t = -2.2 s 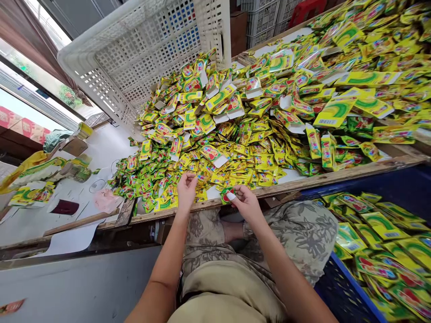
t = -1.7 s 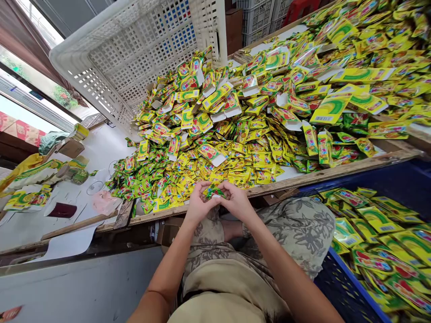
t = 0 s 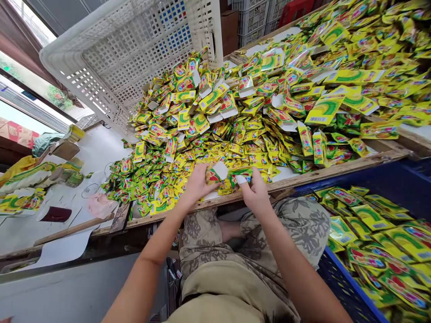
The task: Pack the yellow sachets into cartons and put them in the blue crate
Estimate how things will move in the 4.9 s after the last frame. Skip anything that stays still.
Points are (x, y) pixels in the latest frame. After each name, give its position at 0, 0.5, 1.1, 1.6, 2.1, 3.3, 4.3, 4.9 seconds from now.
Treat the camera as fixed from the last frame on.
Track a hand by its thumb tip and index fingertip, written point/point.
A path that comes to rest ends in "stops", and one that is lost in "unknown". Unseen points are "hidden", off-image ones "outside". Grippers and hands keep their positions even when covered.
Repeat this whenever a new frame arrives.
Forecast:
bunch of green and yellow sachets: (240, 178) (219, 175) (213, 173) (208, 169) (208, 169) (204, 177) stops
yellow-green carton with white flap: (214, 175) (212, 185) (208, 185) (207, 186) (209, 187) stops
left hand: (220, 183)/(213, 167) (221, 190)/(209, 178) (214, 185)/(209, 179) (210, 184)/(208, 175) (206, 182)/(209, 179) (206, 183)/(207, 175) (206, 177)/(204, 180) (207, 182)/(206, 178)
right hand: (238, 176)/(240, 176) (225, 176)/(222, 173) (220, 173)/(214, 167) (212, 169)/(205, 162) (214, 171)/(209, 163) (213, 176)/(201, 172) (212, 176)/(207, 177) (215, 176)/(208, 177)

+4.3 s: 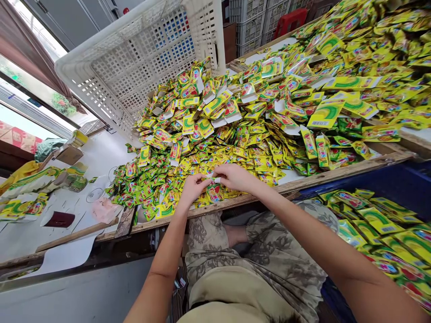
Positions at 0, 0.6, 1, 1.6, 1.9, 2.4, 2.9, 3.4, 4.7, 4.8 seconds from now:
left hand: (213, 180)/(210, 183) (214, 185)/(212, 181) (214, 186)/(212, 181) (217, 189)/(214, 181) (219, 189)/(210, 174) (221, 189)/(210, 173) (221, 189)/(215, 175) (223, 192)/(218, 177) (216, 187)/(216, 180) (207, 181)/(213, 179)
right hand: (219, 179)/(214, 180) (222, 179)/(214, 180) (218, 180)/(214, 181) (217, 182)/(212, 178) (218, 180)/(213, 180) (217, 186)/(212, 183) (218, 186)/(211, 182) (219, 188)/(213, 180) (216, 185)/(217, 180) (217, 184)/(217, 178)

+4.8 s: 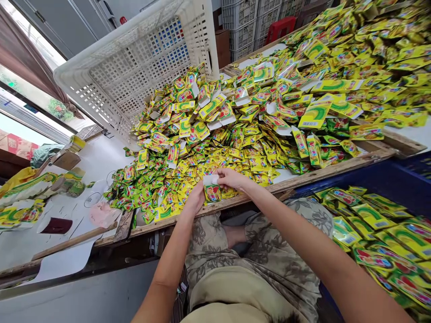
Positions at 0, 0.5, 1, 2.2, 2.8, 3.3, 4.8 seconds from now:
yellow-green carton with white flap: (212, 191) (211, 193) (211, 194) (212, 194) (211, 193) (211, 194) (249, 187)
left hand: (205, 182)/(211, 180) (207, 185)/(206, 182) (208, 189)/(206, 186) (208, 190)/(205, 189) (209, 189)/(204, 188) (207, 190)/(206, 189) (250, 192)/(243, 184)
right hand: (214, 184)/(214, 179) (215, 184)/(212, 185) (214, 188)/(212, 186) (216, 188)/(211, 188) (216, 188)/(209, 185) (217, 189)/(210, 188) (255, 194)/(258, 181)

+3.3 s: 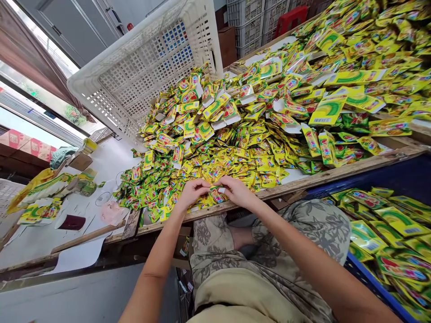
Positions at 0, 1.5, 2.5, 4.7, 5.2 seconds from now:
yellow-green carton with white flap: (215, 194) (254, 187) hidden hidden hidden
left hand: (211, 190)/(210, 189) (255, 192)/(248, 184) (287, 259)/(286, 252) (259, 256)/(254, 257) (204, 190)/(208, 185)
right hand: (221, 189)/(214, 188) (260, 194)/(263, 181) (364, 202)/(351, 197) unknown

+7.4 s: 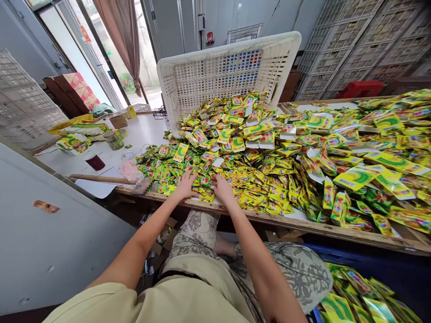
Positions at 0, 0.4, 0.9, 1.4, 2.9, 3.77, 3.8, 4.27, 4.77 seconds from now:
bunch of green and yellow sachets: hidden (229, 182) (259, 200) (241, 199) (229, 204) (230, 207) (231, 207) (237, 212) (248, 211)
yellow-green carton with white flap: (211, 158) (211, 158) (211, 158) (211, 158) (211, 158) (211, 158) (211, 158) (214, 159) (200, 138)
left hand: (199, 197)/(197, 174) (201, 186)/(204, 178) (225, 192)/(232, 192) (226, 189)/(221, 191) (233, 206)/(229, 195) (232, 205)/(226, 206) (233, 206)/(227, 208) (215, 163)/(221, 156) (206, 151)/(206, 148)
right hand: (214, 186)/(212, 176) (226, 183)/(226, 179) (258, 200)/(261, 201) (243, 198)/(243, 198) (234, 207)/(236, 199) (231, 212)/(236, 201) (230, 213)/(235, 199) (237, 210)/(234, 207) (250, 207)/(248, 207)

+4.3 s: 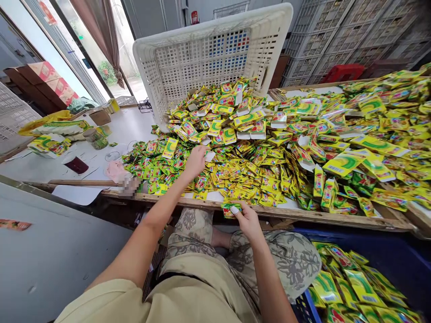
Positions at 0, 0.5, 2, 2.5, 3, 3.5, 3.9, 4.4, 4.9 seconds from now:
bunch of green and yellow sachets: (231, 209) (242, 207) (235, 205) (214, 224) hidden hidden hidden hidden hidden
yellow-green carton with white flap: (205, 154) (188, 132) (222, 227) (213, 243) (218, 249) (222, 244) (222, 244) (219, 190) (220, 187)
left hand: (206, 159)/(212, 152) (196, 147)/(195, 144) (232, 224)/(238, 219) (223, 247)/(219, 234) (229, 250)/(225, 239) (232, 245)/(229, 236) (229, 247)/(227, 238) (219, 186)/(222, 183) (222, 183)/(217, 180)
right hand: (231, 207)/(228, 204) (244, 204)/(242, 203) (232, 200)/(231, 198) (219, 225)/(215, 224) (231, 238)/(219, 235) (235, 231)/(226, 224) (223, 230)/(223, 232) (220, 185)/(221, 186) (221, 183)/(221, 181)

